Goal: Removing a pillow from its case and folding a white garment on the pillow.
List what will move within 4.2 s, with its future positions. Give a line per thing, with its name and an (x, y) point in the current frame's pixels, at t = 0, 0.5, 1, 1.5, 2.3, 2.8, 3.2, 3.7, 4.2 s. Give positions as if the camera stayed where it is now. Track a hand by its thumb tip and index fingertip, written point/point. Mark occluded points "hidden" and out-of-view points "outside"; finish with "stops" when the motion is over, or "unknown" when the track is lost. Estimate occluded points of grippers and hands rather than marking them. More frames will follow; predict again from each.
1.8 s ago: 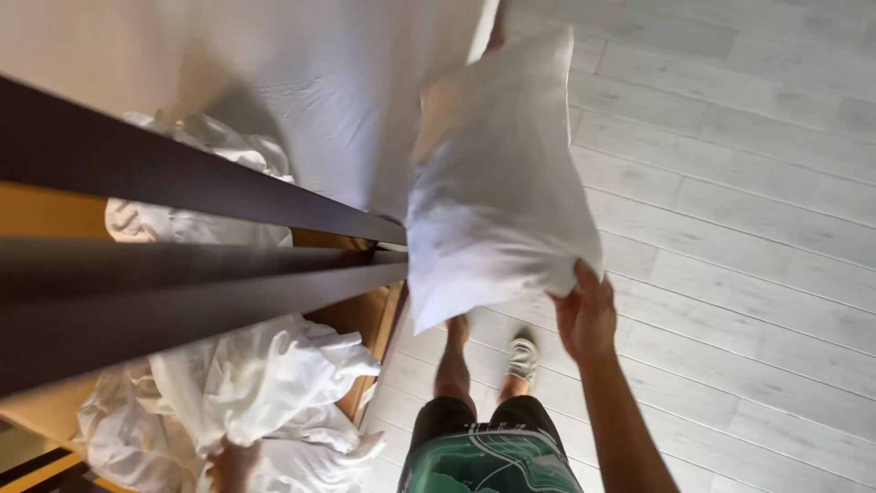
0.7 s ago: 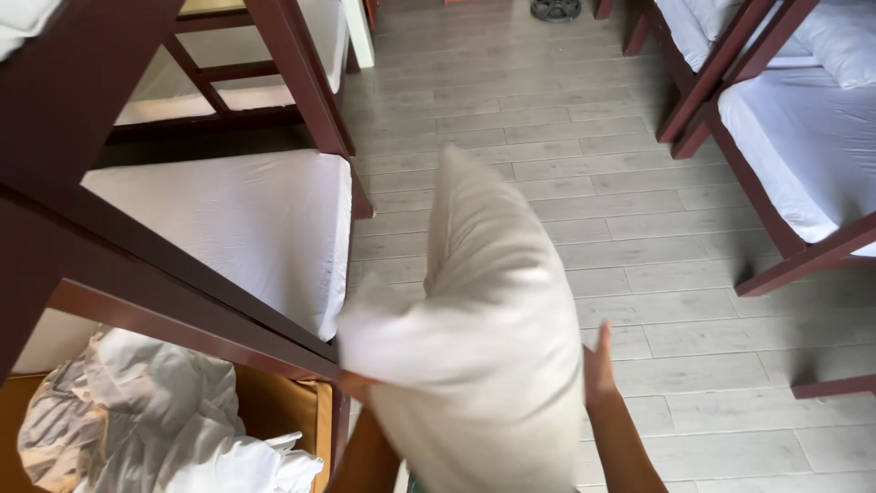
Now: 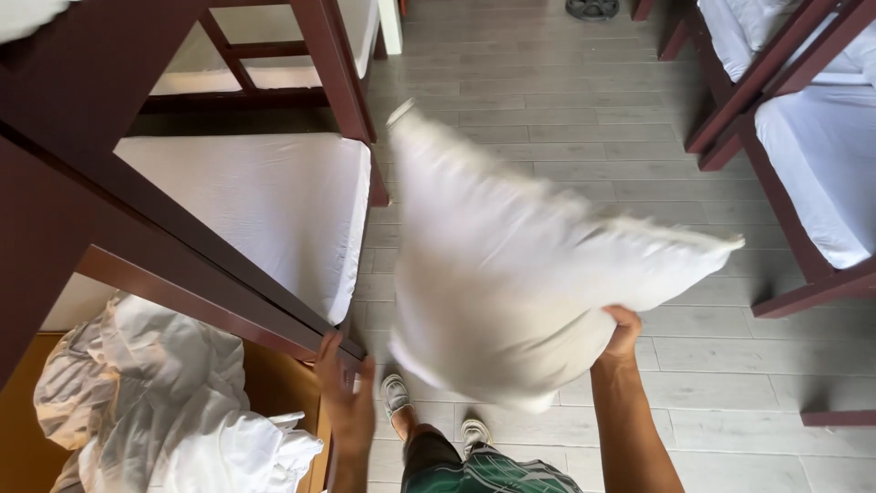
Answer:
white pillowcase: (513, 281) (546, 416) (493, 394) (494, 387) (557, 379) (480, 388) (521, 388) (494, 382) (483, 397)
left hand: (367, 358)/(328, 339) (391, 286)/(414, 301) (482, 227)/(490, 240) (542, 259)/(565, 269) (567, 325)/(581, 316) (544, 401)/(546, 393) (524, 385)/(526, 385) (534, 401)/(536, 402) (521, 393)/(521, 391)
right hand: (614, 305)/(609, 286) (698, 397)/(652, 382) (527, 325)/(522, 296) (498, 339)/(531, 287) (536, 349)/(569, 333) (538, 417)/(545, 411) (561, 426)/(567, 433) (536, 423)/(556, 432) (530, 434)/(561, 424)

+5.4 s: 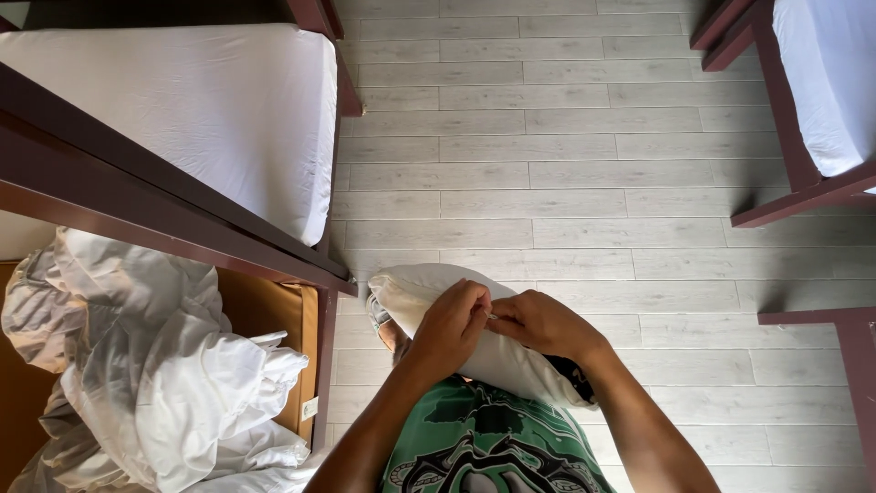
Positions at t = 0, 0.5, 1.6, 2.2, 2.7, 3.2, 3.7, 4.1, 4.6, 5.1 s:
white pillowcase: (479, 345) (505, 353) (494, 343) (463, 323) (476, 310) (485, 250) (535, 253) (513, 321) (500, 308) (470, 320)
navy star-patterned pillow: (568, 373) (555, 363) (528, 358) (522, 352) (520, 336) (536, 268) (552, 290) (625, 386) (594, 393) (563, 326)
left hand: (484, 307)/(484, 309) (483, 295)/(485, 295) (443, 299)/(447, 279) (476, 298)/(488, 307) (465, 258)/(462, 268) (505, 329)/(464, 294) (422, 290)/(432, 289) (502, 325)/(521, 329) (492, 295)/(497, 311) (480, 283)/(455, 264)
right hand: (492, 322)/(507, 338) (498, 332)/(527, 319) (491, 328)/(525, 348) (517, 298)/(535, 295) (495, 301)/(521, 315) (615, 187)/(606, 217) (668, 290)/(662, 320) (538, 372)/(575, 316) (522, 363)/(510, 322) (585, 286)/(576, 312)

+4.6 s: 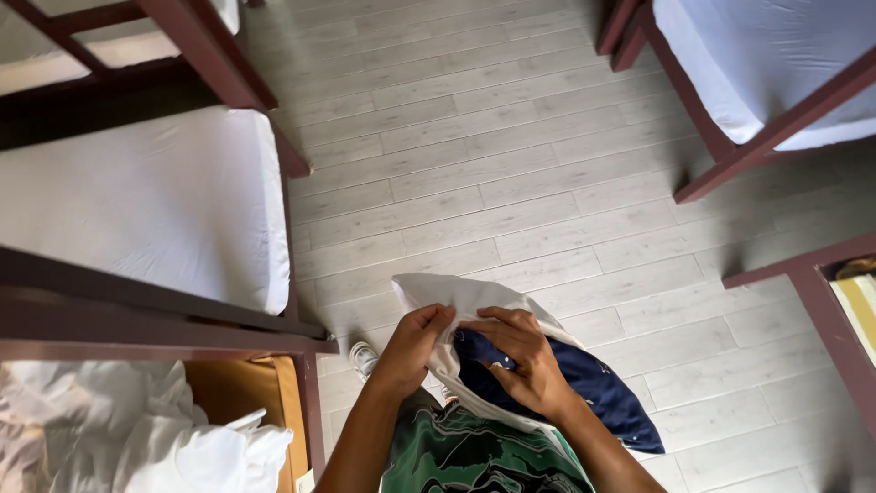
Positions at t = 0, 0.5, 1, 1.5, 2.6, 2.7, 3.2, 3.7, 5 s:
white pillowcase: (458, 322) (436, 341) (461, 253) (438, 297) (403, 377) (374, 359) (388, 336) (411, 306) (414, 311)
navy star-patterned pillow: (561, 383) (524, 327) (510, 286) (522, 289) (497, 312) (506, 303) (522, 375) (537, 378) (546, 347)
left hand: (451, 312)/(460, 326) (439, 303)/(414, 290) (508, 365)/(507, 362) (429, 317)/(448, 296) (396, 294)/(416, 307) (411, 317)/(434, 315) (422, 346)/(450, 345) (441, 340)/(431, 318) (427, 328)/(432, 328)
right hand: (485, 370)/(469, 333) (534, 284)/(532, 310) (562, 233)/(546, 224) (592, 306)/(647, 248) (587, 399)/(582, 383) (596, 363)/(578, 340) (491, 323)/(514, 307) (474, 385)/(477, 375) (507, 364)/(490, 340)

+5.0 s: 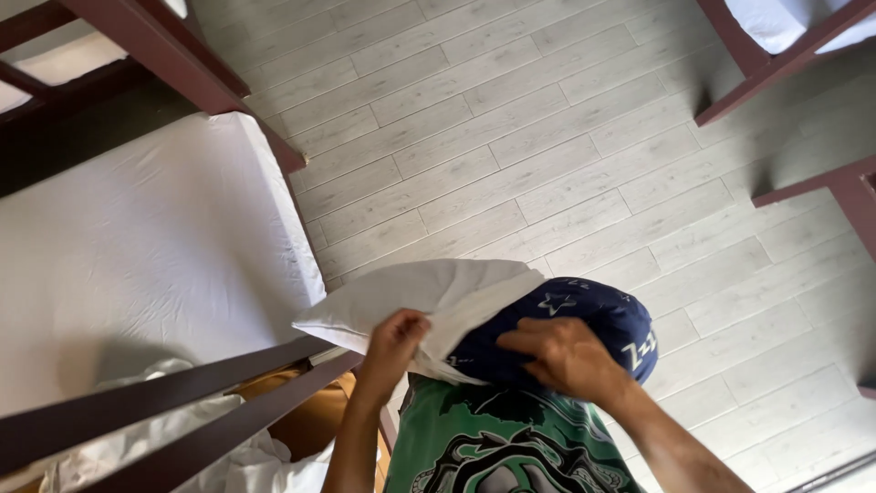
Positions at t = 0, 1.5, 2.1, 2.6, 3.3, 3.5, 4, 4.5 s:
white pillowcase: (418, 312) (522, 187) (523, 201) (512, 205) (490, 227) (484, 226) (506, 201) (493, 239)
navy star-patterned pillow: (561, 336) (619, 292) (663, 275) (664, 258) (636, 279) (656, 264) (678, 250) (652, 278)
left hand: (434, 329)/(439, 327) (530, 206)/(539, 188) (505, 157)/(494, 150) (544, 204)/(562, 208) (507, 248)/(522, 229) (524, 152)/(530, 136) (498, 207)/(489, 195) (521, 232)/(516, 237)
right hand: (523, 359)/(502, 337) (565, 253)/(598, 227) (610, 253)/(599, 246) (624, 323)/(637, 284) (581, 218)/(591, 213) (558, 233)/(573, 206) (617, 267)/(624, 260) (605, 322)/(607, 309)

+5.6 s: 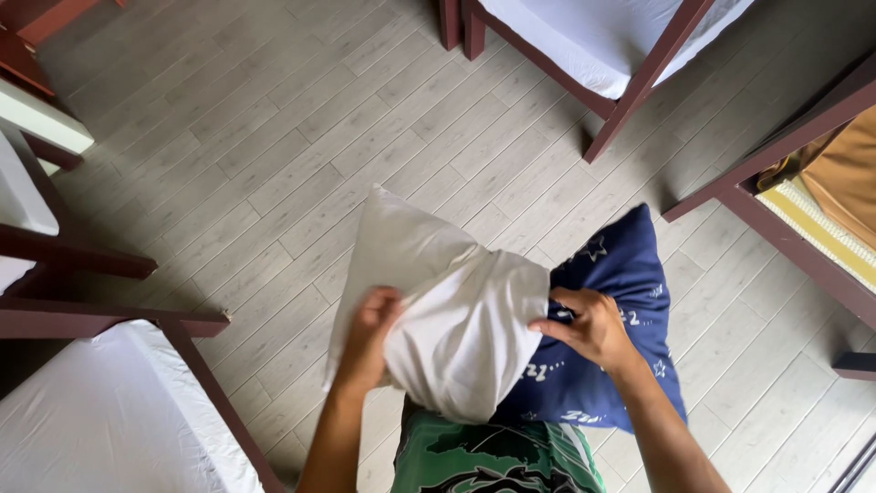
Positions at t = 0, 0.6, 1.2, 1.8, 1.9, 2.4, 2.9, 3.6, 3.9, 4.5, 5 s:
white pillowcase: (435, 312) (425, 342) (399, 367) (412, 334) (411, 331) (404, 320) (418, 315) (422, 364) (443, 322) (452, 315) (449, 307)
navy star-patterned pillow: (602, 336) (598, 350) (568, 345) (585, 372) (579, 374) (574, 369) (601, 341) (593, 354) (585, 360) (599, 366) (611, 329)
left hand: (407, 312)/(408, 305) (402, 277)/(397, 266) (437, 307)/(402, 324) (450, 440)/(414, 423) (415, 438)/(381, 419) (334, 313)/(322, 298) (369, 278)/(361, 268) (392, 310)/(388, 306) (446, 357)/(439, 362) (340, 348)/(327, 337) (359, 333)/(354, 339)
right hand: (531, 326)/(549, 307) (506, 415)/(527, 388) (478, 435)/(487, 424) (537, 243)/(531, 236) (532, 257)/(527, 258) (546, 295)/(555, 293) (530, 368)/(555, 360) (557, 414)/(568, 387) (558, 282)/(549, 284) (560, 277)/(565, 275) (569, 305)/(574, 311)

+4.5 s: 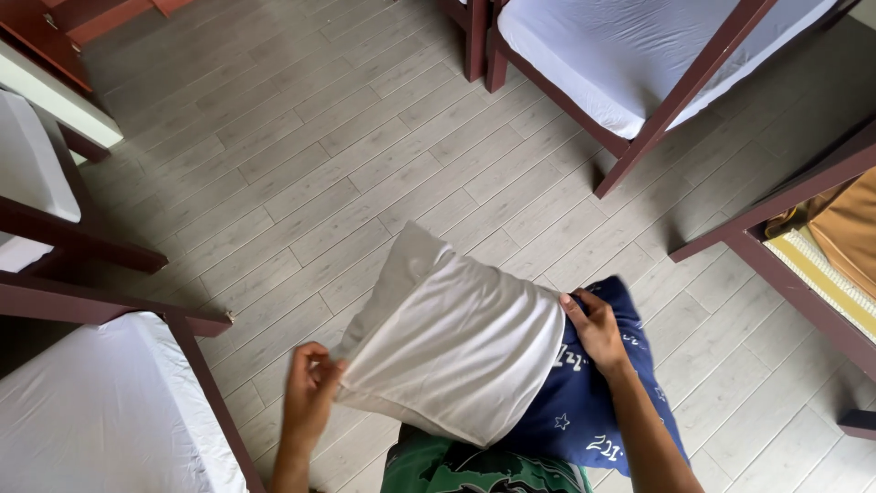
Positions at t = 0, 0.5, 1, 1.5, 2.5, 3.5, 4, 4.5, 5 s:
white pillowcase: (452, 336) (449, 328) (421, 344) (418, 372) (474, 348) (466, 331) (448, 367) (457, 359) (433, 348)
navy star-patterned pillow: (595, 390) (607, 353) (592, 356) (582, 364) (612, 388) (614, 383) (614, 378) (593, 357) (591, 396)
left hand: (341, 365)/(328, 353) (360, 351)/(354, 356) (342, 290)/(346, 300) (421, 297)/(383, 312) (469, 473)/(427, 444) (388, 317)/(377, 310) (422, 287)/(402, 291) (512, 415)/(523, 401) (335, 346)/(326, 335)
right hand: (557, 301)/(562, 300) (566, 328)/(571, 334) (546, 377)/(557, 372) (513, 419)/(535, 410) (521, 292)/(510, 289) (594, 339)/(592, 347) (535, 403)/(553, 396) (605, 300)/(586, 300) (534, 306)/(528, 320)

